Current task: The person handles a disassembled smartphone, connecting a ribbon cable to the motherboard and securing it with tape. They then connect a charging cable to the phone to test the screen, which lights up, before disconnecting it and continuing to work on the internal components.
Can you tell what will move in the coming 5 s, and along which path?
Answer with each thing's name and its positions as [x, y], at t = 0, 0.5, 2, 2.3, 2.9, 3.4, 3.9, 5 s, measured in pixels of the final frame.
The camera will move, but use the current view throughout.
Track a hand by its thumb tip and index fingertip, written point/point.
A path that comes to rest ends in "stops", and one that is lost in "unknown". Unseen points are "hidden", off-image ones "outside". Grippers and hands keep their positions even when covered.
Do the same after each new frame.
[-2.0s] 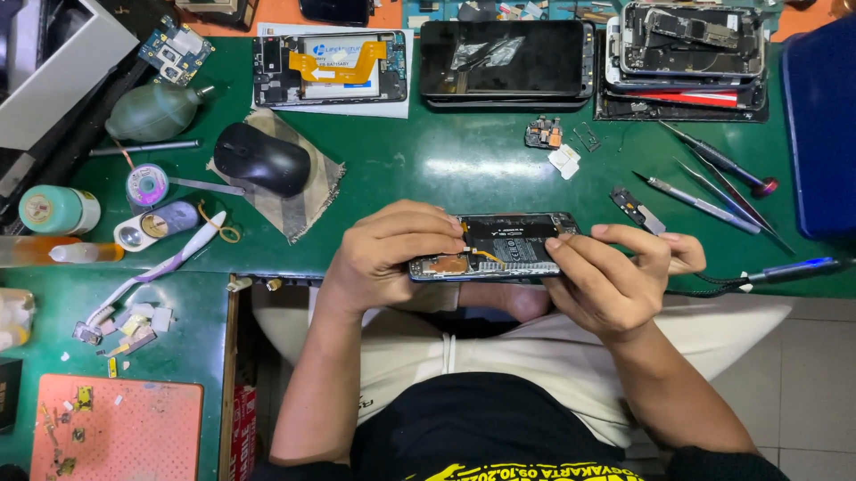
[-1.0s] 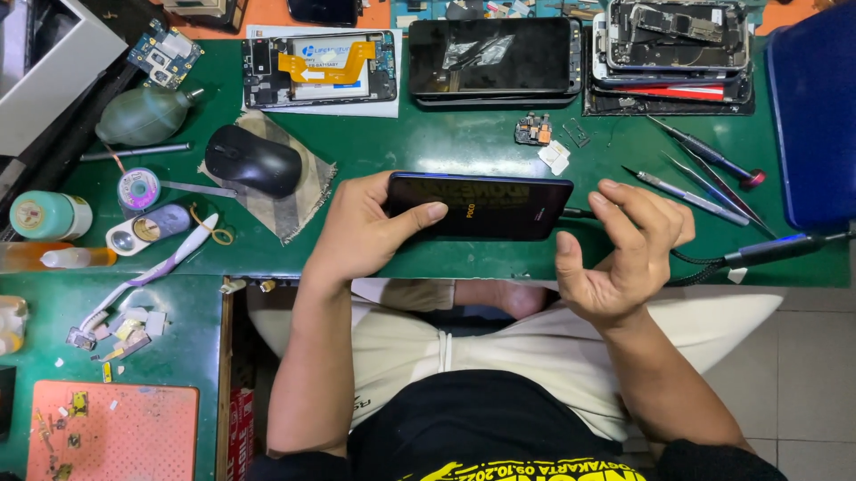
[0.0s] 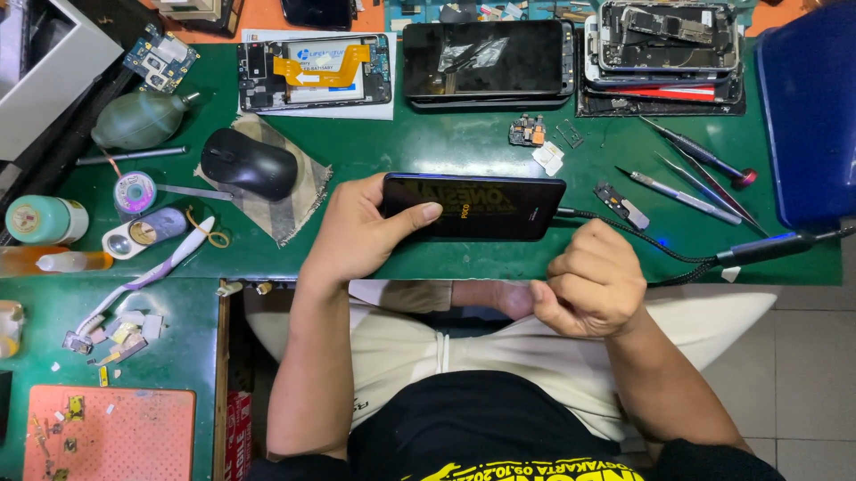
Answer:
right hand: [532, 283]/[551, 299] [529, 280]/[554, 297] [531, 277]/[552, 296] [530, 277]/[552, 296] [530, 277]/[552, 296] [481, 271]/[475, 222] [479, 280]/[483, 220] [484, 275]/[485, 226]

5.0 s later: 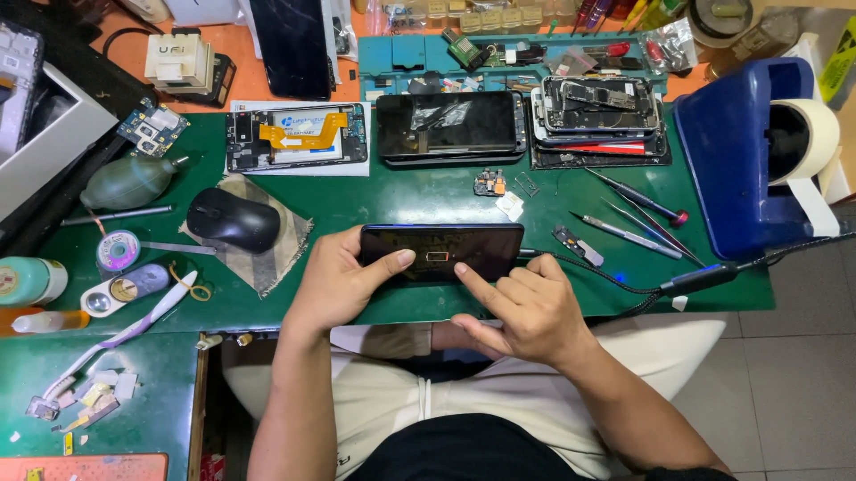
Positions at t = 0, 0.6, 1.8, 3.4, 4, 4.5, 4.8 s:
opened blue smartphone: [441, 254] [441, 253] [447, 253] [457, 293] [452, 286] stops
black charging cable with inline meter: [689, 282] [689, 282] [696, 279] [699, 289] [763, 374] hidden hidden
left hand: [411, 256]/[408, 250] [407, 257]/[404, 249] [408, 261]/[405, 251] [420, 294]/[418, 287] [408, 282]/[416, 270] [399, 278]/[404, 235] [409, 281]/[407, 224]
right hand: [458, 314]/[456, 269] [465, 311]/[461, 277] [543, 253]/[544, 250] [541, 304]/[535, 298] [778, 332]/[786, 324] [750, 283]/[767, 271] [485, 347]/[502, 267]

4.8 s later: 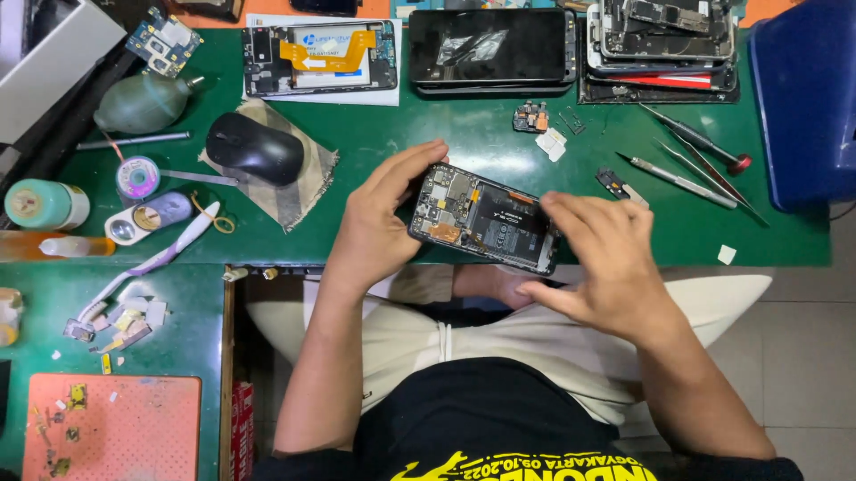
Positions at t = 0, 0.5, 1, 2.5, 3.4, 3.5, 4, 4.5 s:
opened blue smartphone: [484, 219] [479, 193] [479, 186] [501, 184] [511, 216] [513, 217] [510, 211] [488, 191]
left hand: [444, 216]/[446, 151] [418, 208]/[394, 120] [433, 210]/[394, 117] [501, 204]/[491, 184] [526, 225]/[511, 208] [523, 226]/[511, 209] [526, 217]/[514, 202] [492, 194]/[480, 179]
right hand: [519, 288]/[544, 204] [493, 247]/[540, 164] [486, 240]/[536, 160] [561, 190]/[545, 177] [542, 211]/[544, 215] [542, 212]/[545, 219] [539, 202]/[544, 217] [573, 202]/[538, 183]

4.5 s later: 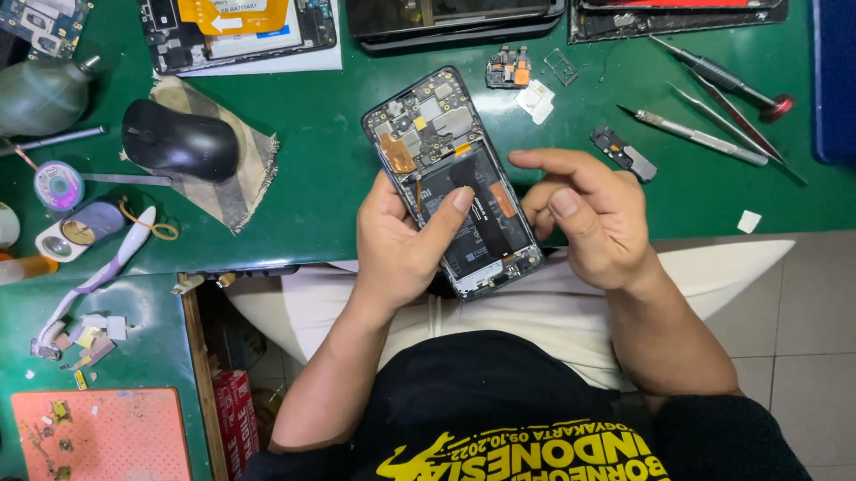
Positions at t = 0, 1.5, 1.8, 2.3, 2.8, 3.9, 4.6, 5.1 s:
opened blue smartphone: [452, 183] [429, 163] [434, 161] [432, 167] [433, 169] [404, 226] [476, 378] [457, 413]
small black and silver speaker module: [623, 154] [623, 154] [623, 154] [623, 154] [623, 154] [662, 171] [503, 288] [483, 313]
left hand: [456, 187]/[442, 167] [439, 186]/[410, 148] [439, 183]/[413, 149] [444, 200]/[411, 165] [418, 198]/[392, 143] [413, 263]/[357, 194] [414, 384]/[435, 320] [453, 372]/[445, 328]
right hand: [557, 193]/[515, 166] [462, 280]/[514, 156] [466, 291]/[519, 156] [519, 226]/[509, 174] [532, 237]/[548, 158] [670, 185]/[688, 167] [523, 309]/[523, 309] [509, 332]/[500, 300]

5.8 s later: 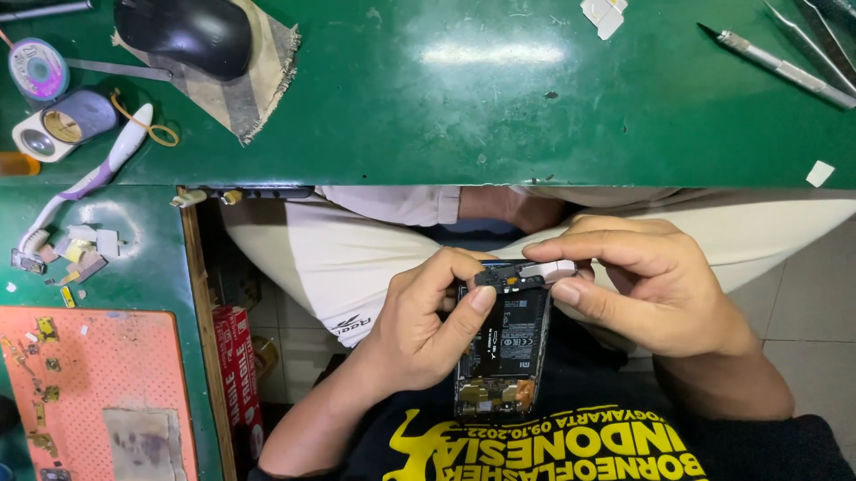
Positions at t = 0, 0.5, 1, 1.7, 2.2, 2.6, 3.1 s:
opened blue smartphone: [502, 342] [504, 338] [548, 308] [432, 75] [420, 63] stops
small black and silver speaker module: [526, 275] [536, 273] [629, 126] [600, 111] [598, 115] [575, 136] [569, 137]
metal tweezers: [819, 44] [819, 44] [809, 38] [796, 30] outside [658, 240] [625, 241]
left hand: [485, 292]/[483, 292] [509, 340]/[489, 225] [600, 366]/[553, 200] [460, 151]/outside [610, 165]/[589, 163] [557, 157]/[567, 166] [547, 163]/[552, 175]
right hand: [556, 290]/[534, 252] [565, 291]/[556, 249] [615, 151]/[646, 126] [810, 54]/[829, 30] outside [625, 216]/[622, 194] [594, 213]/[587, 201]

